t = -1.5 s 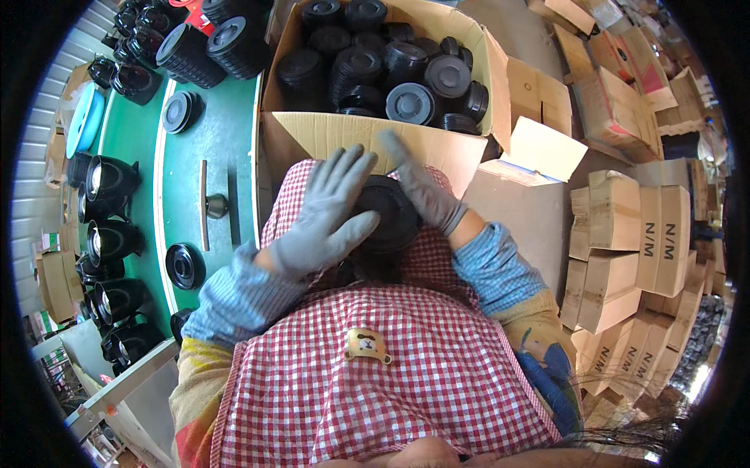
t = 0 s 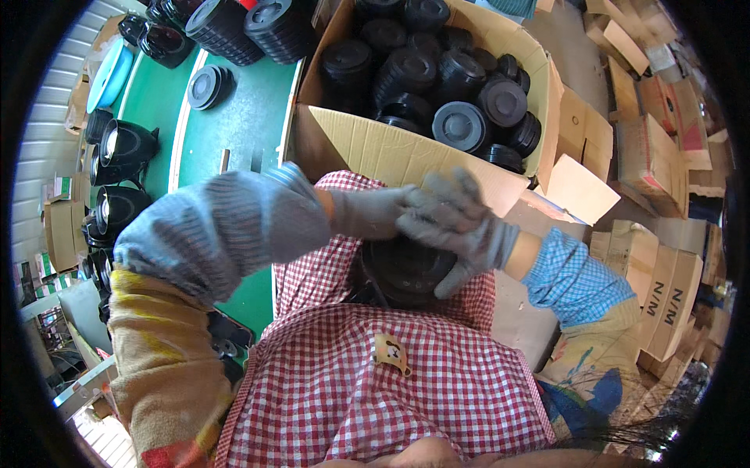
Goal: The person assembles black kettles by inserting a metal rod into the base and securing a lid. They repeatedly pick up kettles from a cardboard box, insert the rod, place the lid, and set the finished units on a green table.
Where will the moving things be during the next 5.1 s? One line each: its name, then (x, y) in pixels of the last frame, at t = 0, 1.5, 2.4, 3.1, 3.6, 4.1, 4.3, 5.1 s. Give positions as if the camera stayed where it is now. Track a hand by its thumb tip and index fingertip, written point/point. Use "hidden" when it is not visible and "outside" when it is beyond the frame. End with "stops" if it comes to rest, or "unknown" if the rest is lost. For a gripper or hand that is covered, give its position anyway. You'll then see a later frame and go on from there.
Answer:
metal T-handle socket tool: (225, 161) (424, 240) (433, 245) (422, 213) (402, 210) (432, 213) (405, 220) (420, 222)
glossy black kettle: (405, 267) (421, 281) (427, 276) (399, 247) (377, 233) (402, 209) (416, 241) (419, 256)
left hand: (424, 237)/(444, 214) (396, 273)/(409, 236) (427, 252)/(422, 239) (392, 153)/(398, 124) (477, 299)/(468, 281) (386, 289)/(365, 283) (377, 232)/(385, 219) (384, 239)/(400, 217)
right hand: (413, 292)/(379, 265) (437, 218)/(416, 198) (444, 258)/(420, 222) (471, 207)/(391, 164) (393, 173)/(356, 180) (434, 259)/(452, 219) (429, 240)/(447, 201) (431, 241)/(410, 203)

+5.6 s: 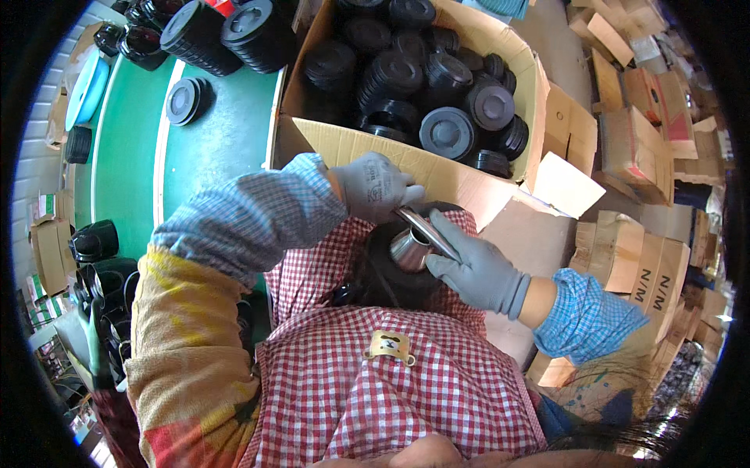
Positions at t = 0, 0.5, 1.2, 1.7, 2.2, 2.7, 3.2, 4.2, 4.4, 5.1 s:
metal T-handle socket tool: (420, 239) (490, 196) (243, 170) (229, 156) (229, 156) (229, 156) (229, 156) (229, 156) (256, 135) (415, 247)
glossy black kettle: (394, 271) (389, 252) (116, 97) (128, 78) stops
glossy black kettle: (95, 241) (95, 241) (95, 241) (95, 241) (95, 241) (95, 206) (356, 178) (396, 278) (397, 275) (404, 285)
left hand: (393, 214)/(404, 197) (345, 295)/(375, 298) (122, 105)/(123, 106) (134, 84)/(133, 91) (88, 213)/(76, 237) (104, 206)/(101, 210) (289, 237)/(306, 213) (211, 154)/(208, 138) (232, 154)/(225, 152) (393, 242)/(387, 229)
right hand: (429, 260)/(435, 216) (495, 217)/(491, 196) (277, 179)/(251, 151) (312, 143)/(305, 115) (460, 164)/(457, 150) (454, 161)/(452, 146) (443, 153)/(365, 131) (421, 259)/(420, 216) (432, 226)/(441, 169) (436, 259)/(420, 223)

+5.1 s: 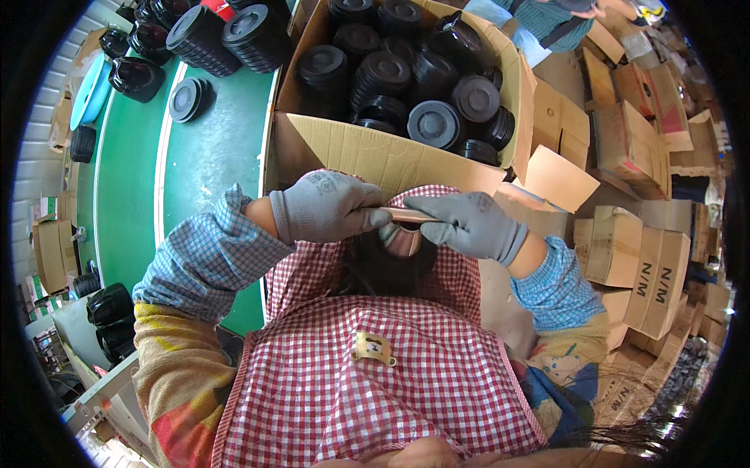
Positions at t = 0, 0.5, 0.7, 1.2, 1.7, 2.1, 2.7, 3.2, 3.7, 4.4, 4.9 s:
metal T-handle socket tool: (401, 226) (387, 226) (405, 235) (390, 229) (389, 199) (422, 212) (396, 214) (396, 185) (380, 193) (417, 206) (498, 166)
glossy black kettle: (390, 260) (366, 247) (376, 231) (374, 242) (364, 215) (387, 201) (387, 240) (366, 209) (359, 200) (397, 193) (380, 236)
left hand: (378, 219)/(373, 208) (410, 187)/(402, 188) (421, 181)/(411, 185) (397, 150)/(404, 144) (448, 297)/(442, 276) (364, 255)/(358, 264) (384, 202)/(384, 199) (413, 175)/(406, 181) (444, 285)/(436, 260) (342, 234)/(340, 246) (328, 285)/(349, 283)
right hand: (421, 234)/(406, 202) (376, 271)/(351, 212) (398, 260)/(365, 218) (389, 248)/(362, 197) (402, 182)/(366, 176) (421, 236)/(425, 210) (405, 226)/(414, 202) (375, 281)/(332, 200) (370, 215)/(359, 141) (417, 245)/(434, 213) (508, 172)/(489, 178)

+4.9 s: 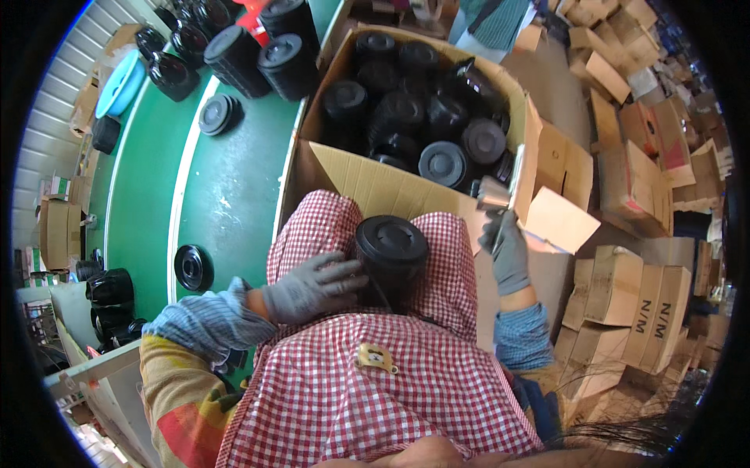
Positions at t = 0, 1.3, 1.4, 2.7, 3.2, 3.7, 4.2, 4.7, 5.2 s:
metal T-handle socket tool: (499, 204) (241, 182) (241, 182) (241, 182) (241, 182) (287, 159) (412, 236) (401, 241) (403, 237)
glossy black kettle: (388, 260) (148, 111) (156, 101) stops
glossy black kettle: hidden (72, 253) (72, 253) (253, 332) (371, 301) (391, 262) (400, 271) (395, 266) (390, 248)
left hand: (334, 303)/(354, 303) (160, 110)/(159, 117) (167, 114)/(156, 123) (299, 299)/(300, 243) (346, 302)/(353, 287) (264, 171)/(258, 168) (389, 244)/(385, 230) (393, 216)/(377, 225) (421, 192)/(421, 191)
right hand: (509, 210)/(491, 215) (352, 185)/(352, 174) (398, 186)/(398, 182) (414, 230)/(363, 185) (411, 252)/(406, 229) (421, 208)/(429, 165) (428, 237)/(419, 216) (419, 263)/(404, 221) (436, 245)/(385, 191)

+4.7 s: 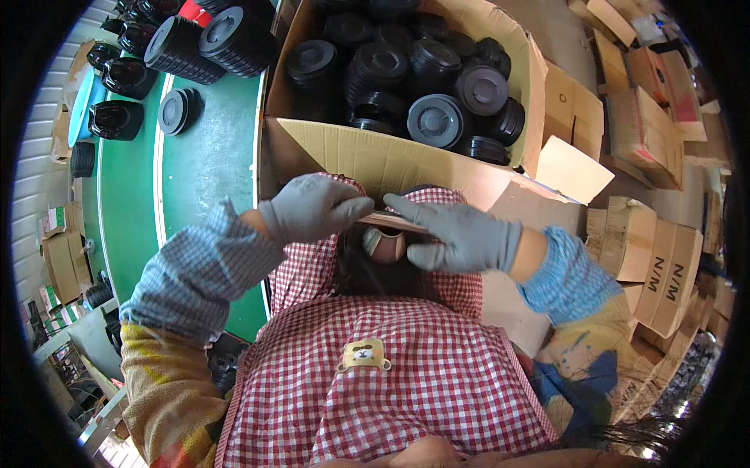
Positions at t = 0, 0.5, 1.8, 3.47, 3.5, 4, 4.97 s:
metal T-handle socket tool: (387, 232) (387, 229) (401, 215) (438, 220) (443, 222) (299, 157) (217, 174)
glossy black kettle: (381, 264) (371, 248) (394, 257) (372, 248) (369, 248) (120, 184) (110, 144)
left hand: (373, 205)/(358, 213) (408, 163)/(409, 159) (383, 211)/(381, 199) (329, 295)/(350, 294) (327, 294)/(345, 291) (138, 206)/(139, 198) (103, 229)/(92, 241)
right hand: (408, 259)/(389, 204) (419, 262)/(355, 182) (396, 227)/(422, 205) (451, 251)/(457, 191) (455, 249)/(460, 190) (344, 169)/(300, 142) (278, 182)/(258, 155)

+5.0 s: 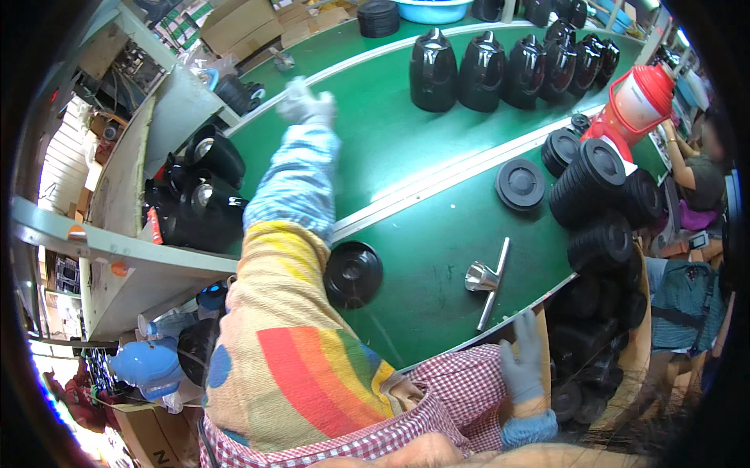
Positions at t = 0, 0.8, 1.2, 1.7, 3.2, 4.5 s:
glossy black kettle: (216, 157) (217, 142) (357, 104) outside (452, 463) (485, 463)
round black plastic lid: (567, 400) (567, 400) (567, 400) (567, 400) (567, 400) (566, 382)
left hand: (332, 93)/(311, 79) (234, 147)/(231, 141) (352, 128)/(358, 117) outside outside outside/(503, 465)
right hand: (506, 347)/(522, 317) (521, 459)/(529, 449) (534, 454)/(549, 440) outside outside/(507, 443) (553, 396)/(566, 385)

